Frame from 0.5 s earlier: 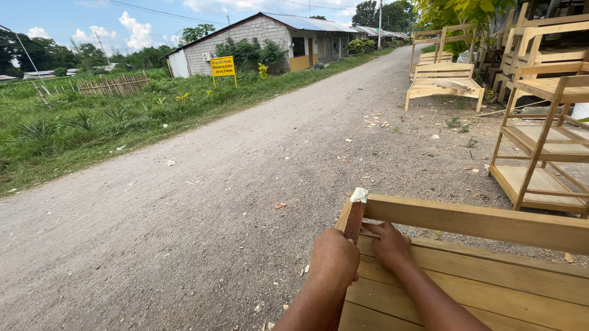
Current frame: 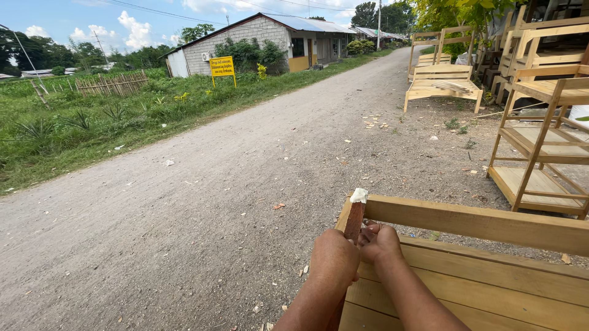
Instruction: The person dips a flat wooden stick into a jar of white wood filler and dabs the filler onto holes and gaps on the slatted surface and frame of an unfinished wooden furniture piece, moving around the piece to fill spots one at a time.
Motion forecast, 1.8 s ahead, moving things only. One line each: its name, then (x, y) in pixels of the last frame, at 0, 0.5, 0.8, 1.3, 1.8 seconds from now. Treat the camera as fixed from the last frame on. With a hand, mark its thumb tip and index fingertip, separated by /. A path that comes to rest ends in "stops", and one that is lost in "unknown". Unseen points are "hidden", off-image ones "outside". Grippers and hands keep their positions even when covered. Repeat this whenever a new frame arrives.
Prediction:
right hand: (368, 224)/(366, 220) (364, 217)/(354, 208) (360, 221)/(347, 220) (368, 223)/(362, 201) (363, 224)/(359, 204)

